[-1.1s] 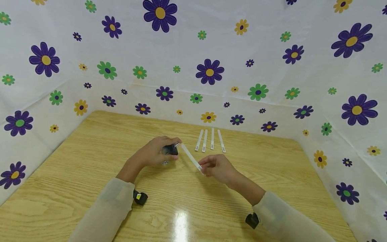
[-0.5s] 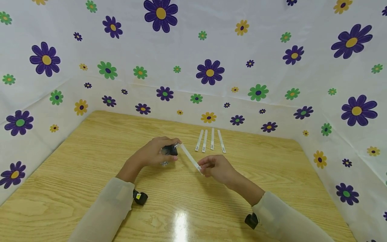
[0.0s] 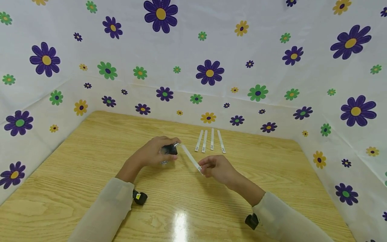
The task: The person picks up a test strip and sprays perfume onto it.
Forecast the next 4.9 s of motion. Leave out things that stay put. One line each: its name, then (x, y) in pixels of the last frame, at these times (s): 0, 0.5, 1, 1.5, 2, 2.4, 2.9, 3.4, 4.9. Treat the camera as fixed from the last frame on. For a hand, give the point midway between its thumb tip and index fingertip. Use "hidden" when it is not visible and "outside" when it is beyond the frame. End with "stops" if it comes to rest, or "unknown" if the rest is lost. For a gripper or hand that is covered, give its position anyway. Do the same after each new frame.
dark glass perfume bottle: (169, 153) (168, 153) (168, 153) (169, 148) (170, 144) (173, 142) stops
white paper test strip: (192, 159) (192, 159) (192, 159) (198, 156) (212, 152) (222, 147) (236, 142) (242, 145) (235, 146)
left hand: (181, 148) (181, 149) (180, 149) (181, 145) (182, 141) stops
right hand: (201, 166) (201, 166) (201, 167) (206, 164) (219, 158) (228, 155) (240, 149) (244, 149) (238, 149)

